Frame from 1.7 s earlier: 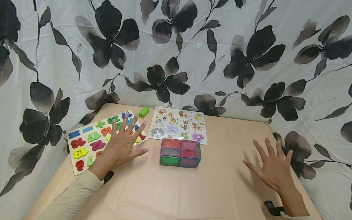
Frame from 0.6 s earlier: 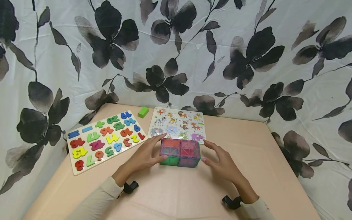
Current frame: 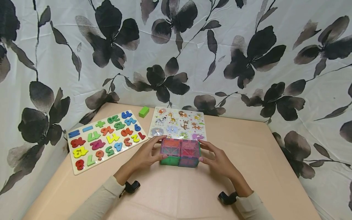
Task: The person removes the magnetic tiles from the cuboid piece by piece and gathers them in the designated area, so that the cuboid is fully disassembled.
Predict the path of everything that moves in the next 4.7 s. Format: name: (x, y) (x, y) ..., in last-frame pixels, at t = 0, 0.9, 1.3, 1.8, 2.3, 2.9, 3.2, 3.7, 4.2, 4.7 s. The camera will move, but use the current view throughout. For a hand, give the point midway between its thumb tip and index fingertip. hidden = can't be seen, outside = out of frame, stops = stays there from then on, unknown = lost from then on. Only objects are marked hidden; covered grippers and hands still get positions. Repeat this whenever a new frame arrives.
green square magnetic tile: (199, 153) (199, 153) (200, 154) (204, 153) (208, 147) (214, 130) (214, 125) (211, 124) stops
right hand: (198, 150) (198, 151) (200, 151) (206, 154) (216, 147) (221, 130) (220, 126) (217, 124) (206, 135) (194, 149)

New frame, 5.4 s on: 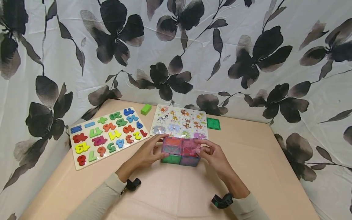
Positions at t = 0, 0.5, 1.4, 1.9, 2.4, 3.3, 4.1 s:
pink square magnetic tile: (191, 147) (192, 145) (223, 127) (230, 123) (232, 125) hidden (233, 127)
right hand: (195, 146) (197, 145) (227, 130) (235, 125) (237, 126) (223, 130) (193, 162)

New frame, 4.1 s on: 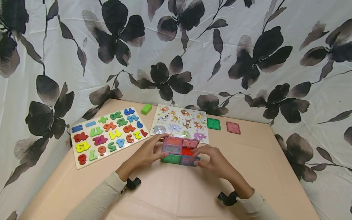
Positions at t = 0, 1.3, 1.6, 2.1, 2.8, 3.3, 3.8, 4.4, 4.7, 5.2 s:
blue square magnetic tile: (190, 161) (212, 144) (223, 138) (241, 131) (252, 130) (252, 130) (252, 133) stops
right hand: (192, 162) (219, 144) (230, 139) (248, 132) (260, 132) (260, 131) (252, 127) (219, 134) (203, 141) (190, 146)

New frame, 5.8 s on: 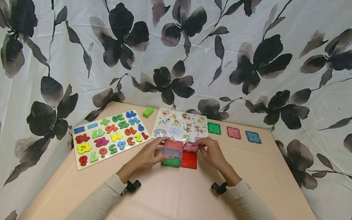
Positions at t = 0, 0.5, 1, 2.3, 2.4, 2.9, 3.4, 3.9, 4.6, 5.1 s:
pink square magnetic tile: (191, 147) (199, 144) (215, 142) (218, 144) stops
red square magnetic tile: (189, 160) (189, 160) (189, 160) (189, 160) (189, 160) (189, 159) (189, 158) (191, 158) (218, 149) (238, 146)
right hand: (194, 147) (205, 145) (221, 144) (204, 153) (199, 155) (190, 162) (190, 159) (194, 158) (224, 148) (244, 145)

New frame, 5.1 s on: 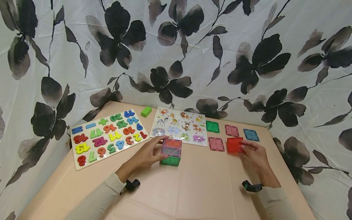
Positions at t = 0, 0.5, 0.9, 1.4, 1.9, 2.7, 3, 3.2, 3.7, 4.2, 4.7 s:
pink square magnetic tile: (172, 148) (172, 148) (172, 148) (172, 148) (173, 148) (172, 147) (173, 146) (178, 144) (199, 139) (225, 140) (247, 142)
right hand: (242, 144) (243, 145) (234, 143) (203, 147) (178, 152) (175, 149) (176, 147) (181, 146) (202, 143) (229, 145) (252, 145)

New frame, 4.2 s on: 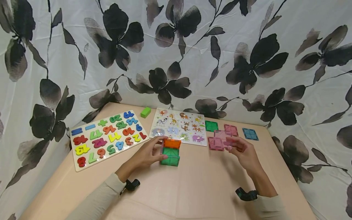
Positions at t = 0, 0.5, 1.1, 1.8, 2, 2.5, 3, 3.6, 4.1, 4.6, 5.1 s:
pink square magnetic tile: (223, 139) (245, 141) (255, 148) (254, 151) stops
green square magnetic tile: (170, 161) (170, 161) (170, 161) (170, 161) (170, 161) (170, 161) (169, 160) (175, 159) (196, 156) (215, 160) (213, 160)
right hand: (228, 144) (251, 144) (262, 150) (253, 142) (236, 142) (192, 151) (172, 163) (181, 161) (201, 161) (220, 164) (219, 165)

